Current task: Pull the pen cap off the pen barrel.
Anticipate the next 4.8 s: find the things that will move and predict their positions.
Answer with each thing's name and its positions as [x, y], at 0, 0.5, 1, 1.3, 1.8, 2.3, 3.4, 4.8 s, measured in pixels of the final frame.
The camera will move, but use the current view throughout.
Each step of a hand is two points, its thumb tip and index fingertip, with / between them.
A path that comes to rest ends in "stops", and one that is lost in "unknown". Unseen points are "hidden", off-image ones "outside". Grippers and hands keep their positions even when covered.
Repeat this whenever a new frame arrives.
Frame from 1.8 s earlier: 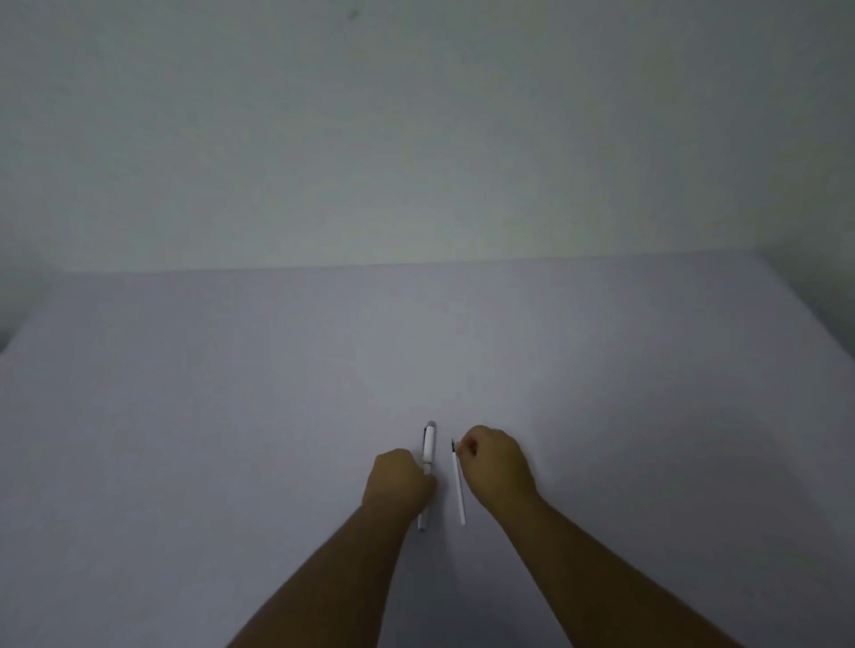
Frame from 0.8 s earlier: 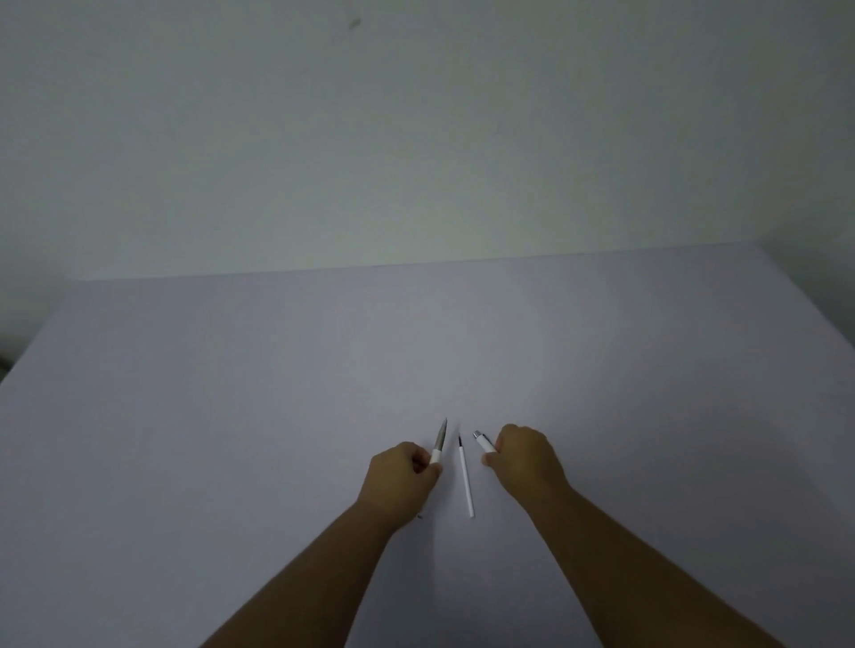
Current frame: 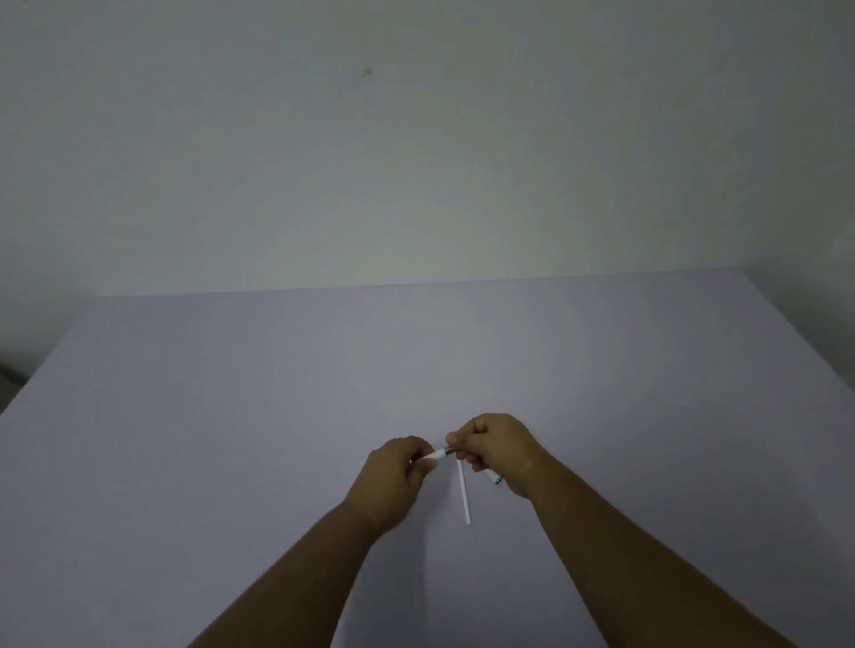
white pen barrel: [430, 457] [429, 455] [426, 452] [424, 448] [424, 445] [426, 443] [423, 440] [422, 449]
silver pen grip section: [450, 449] [447, 448] [447, 446] [443, 444] [442, 441] [444, 439] [443, 431] [498, 460]
left hand: [430, 450]/[432, 455] [427, 451]/[427, 462] [424, 446]/[423, 454] [422, 441]/[421, 450] [423, 439]/[421, 446] [425, 437]/[424, 445] [422, 433]/[420, 445] [423, 445]/[439, 445]
right hand: [447, 435]/[452, 445] [447, 439]/[449, 445] [453, 443]/[454, 442] [446, 432]/[451, 441] [443, 437]/[446, 436] [448, 436]/[450, 432] [450, 433]/[445, 432] [505, 459]/[507, 455]

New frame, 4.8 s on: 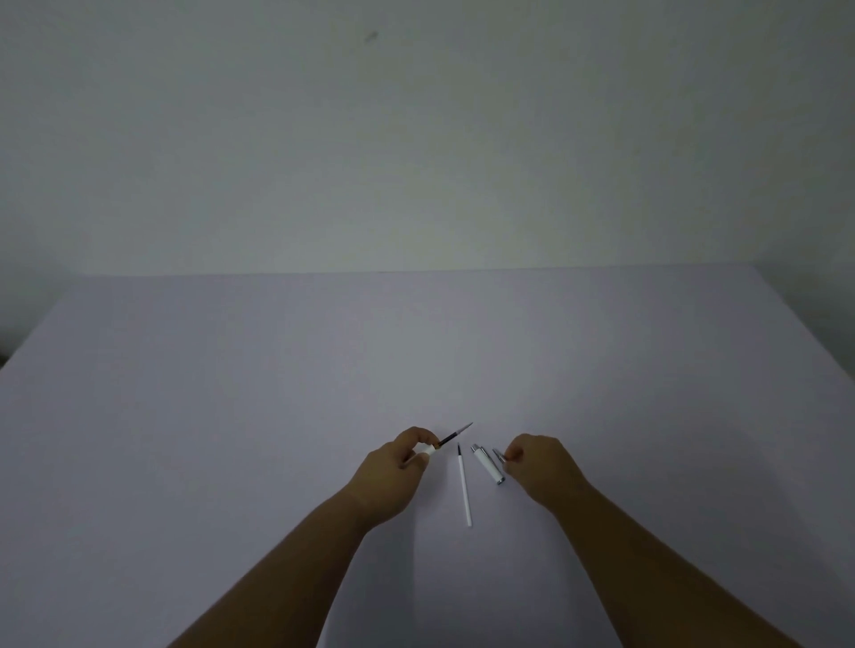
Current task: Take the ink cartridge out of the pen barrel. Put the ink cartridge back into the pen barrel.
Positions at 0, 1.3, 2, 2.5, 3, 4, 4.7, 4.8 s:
white ink cartridge with black tip: [464, 486] [464, 486] [464, 486] [464, 486] [461, 468] [460, 424] [449, 428] [448, 427]
clear ink cartridge with black and yellow band: [450, 437] [516, 436] [525, 474] [527, 482] [526, 474] stops
left hand: [424, 445]/[441, 446] [439, 435]/[442, 436] [434, 440]/[435, 452] [422, 438]/[425, 444] [413, 445]/[416, 445] [438, 452]/[438, 452] [437, 443]/[447, 433] [434, 444]/[445, 431]
right hand: [508, 459]/[510, 455] [522, 415]/[520, 427] [518, 452]/[533, 464] [516, 438]/[523, 450] [472, 475]/[469, 468] [457, 427]/[454, 436] [495, 412]/[495, 422] [506, 435]/[507, 439]

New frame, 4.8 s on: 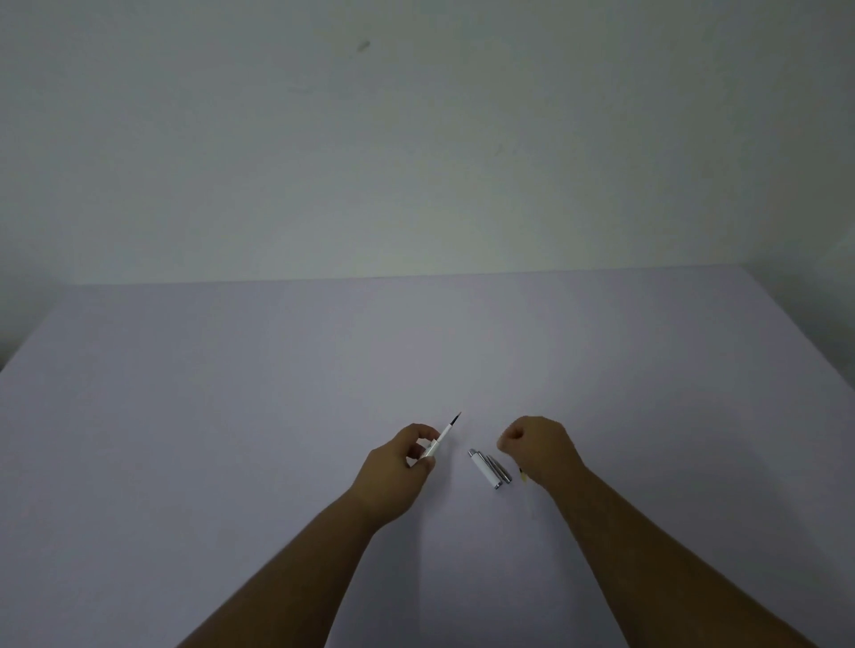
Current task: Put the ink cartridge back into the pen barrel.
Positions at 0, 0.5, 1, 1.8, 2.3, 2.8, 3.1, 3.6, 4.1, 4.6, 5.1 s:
white pen barrel: [427, 453] [426, 454] [431, 456] [431, 450] [426, 443] [424, 439] [423, 436] [420, 442] [422, 437] stops
silver pen grip section: [500, 469] [499, 464] [485, 403] [457, 425] [451, 434] [446, 433] [449, 429] [445, 437] [452, 431] [448, 424] [455, 427]
left hand: [432, 449]/[442, 437] [430, 452]/[443, 440] [435, 453]/[448, 441] [436, 447]/[440, 434] [431, 442]/[435, 443] [425, 437]/[429, 440] [428, 433]/[434, 434] [422, 439]/[428, 442] [428, 435]/[433, 438] stops
right hand: [503, 440]/[504, 444] [508, 456]/[510, 461] [485, 398]/[482, 407] [460, 425]/[459, 417] [457, 432]/[456, 435] [449, 423]/[454, 436] [449, 417]/[453, 432] [453, 428]/[453, 435] [446, 412]/[457, 444] [443, 403]/[449, 420] [449, 403]/[459, 438]

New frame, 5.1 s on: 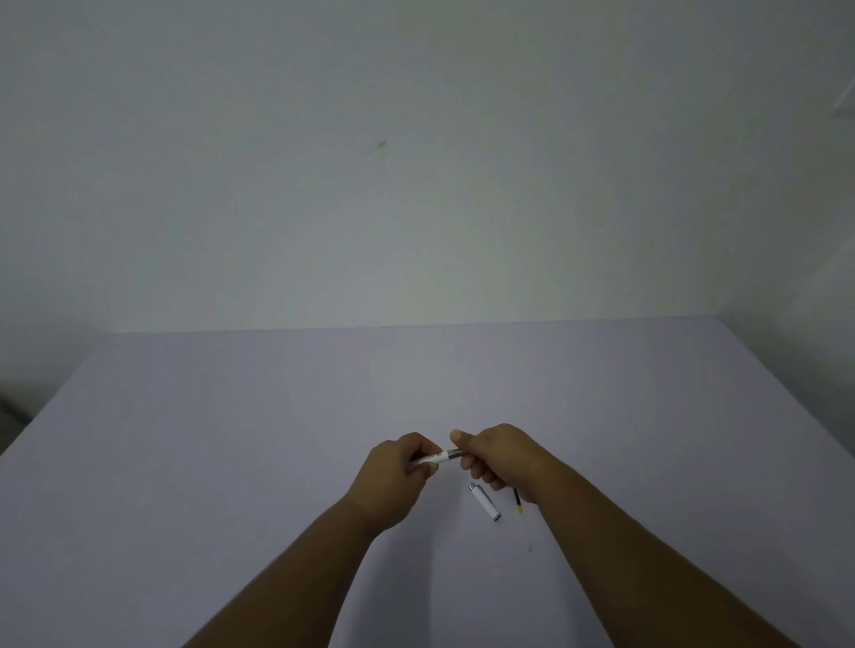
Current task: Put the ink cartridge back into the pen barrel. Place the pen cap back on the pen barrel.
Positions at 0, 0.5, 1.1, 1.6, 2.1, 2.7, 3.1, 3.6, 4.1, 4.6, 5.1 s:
white pen barrel: [429, 460] [432, 461] [433, 460] [435, 461] [433, 459] [443, 469] [428, 478] [431, 486] [436, 490] [444, 499] [448, 494]
white pen cap with clip: [485, 502] [485, 502] [485, 502] [485, 502] [485, 502] [485, 502] [485, 502] [476, 488] [468, 427] [470, 414] [457, 431]
silver pen grip section: [456, 453] [453, 457] [455, 456] [461, 456] [455, 455] [460, 460] [449, 448] [440, 440] [445, 440] [456, 448] hidden
left hand: [432, 456]/[437, 458] [435, 457]/[440, 459] [436, 455]/[441, 456] [437, 455]/[442, 457] [437, 453]/[440, 452] [440, 458]/[448, 461] [429, 466]/[441, 477] [435, 464]/[445, 472] [441, 466]/[449, 475] [451, 474]/[459, 485] [451, 466]/[463, 475]
right hand: [450, 432]/[459, 463] [452, 445]/[455, 456] [452, 444]/[456, 455] [452, 435]/[460, 463] [455, 445]/[456, 451] [456, 449]/[463, 459] [470, 425]/[475, 438] [471, 493]/[482, 490] [472, 421]/[469, 433] [472, 407]/[469, 415] [458, 425]/[452, 435]

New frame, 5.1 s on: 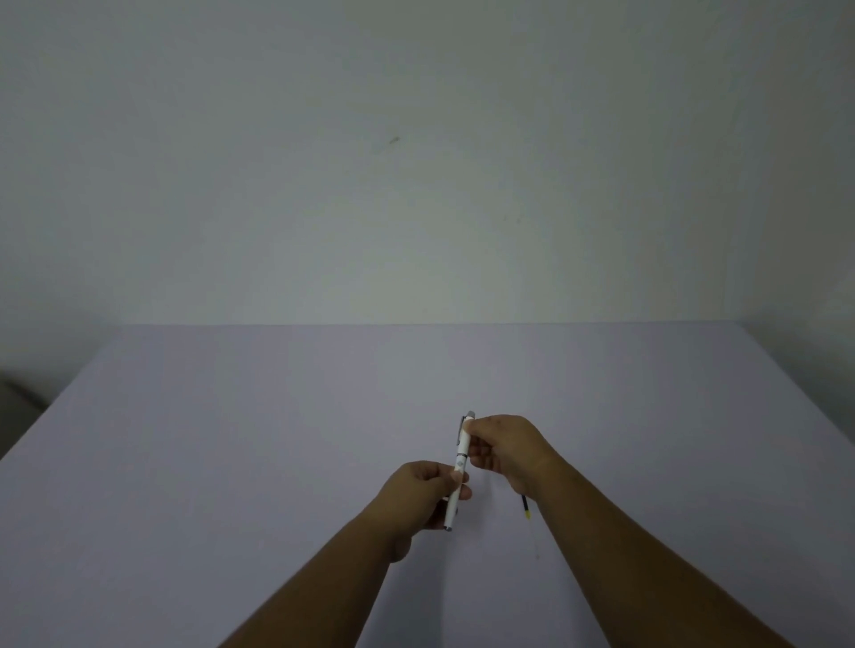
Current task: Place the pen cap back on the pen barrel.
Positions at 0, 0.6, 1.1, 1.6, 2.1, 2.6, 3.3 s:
white pen barrel: [454, 498] [452, 506] [454, 524] [459, 529] stops
white pen cap with clip: [465, 434] [455, 443] [451, 467] [456, 472] stops
clear ink cartridge with black and yellow band: [526, 512] [526, 512] [523, 495] [493, 510] [487, 512] stops
left hand: [458, 470]/[470, 480] [457, 482]/[461, 489] [452, 505]/[453, 502] [459, 507]/[454, 507] stops
right hand: [466, 428]/[459, 438] [477, 434]/[472, 448] [522, 499]/[527, 506] [494, 495]/[496, 505] [484, 494]/[488, 505] stops

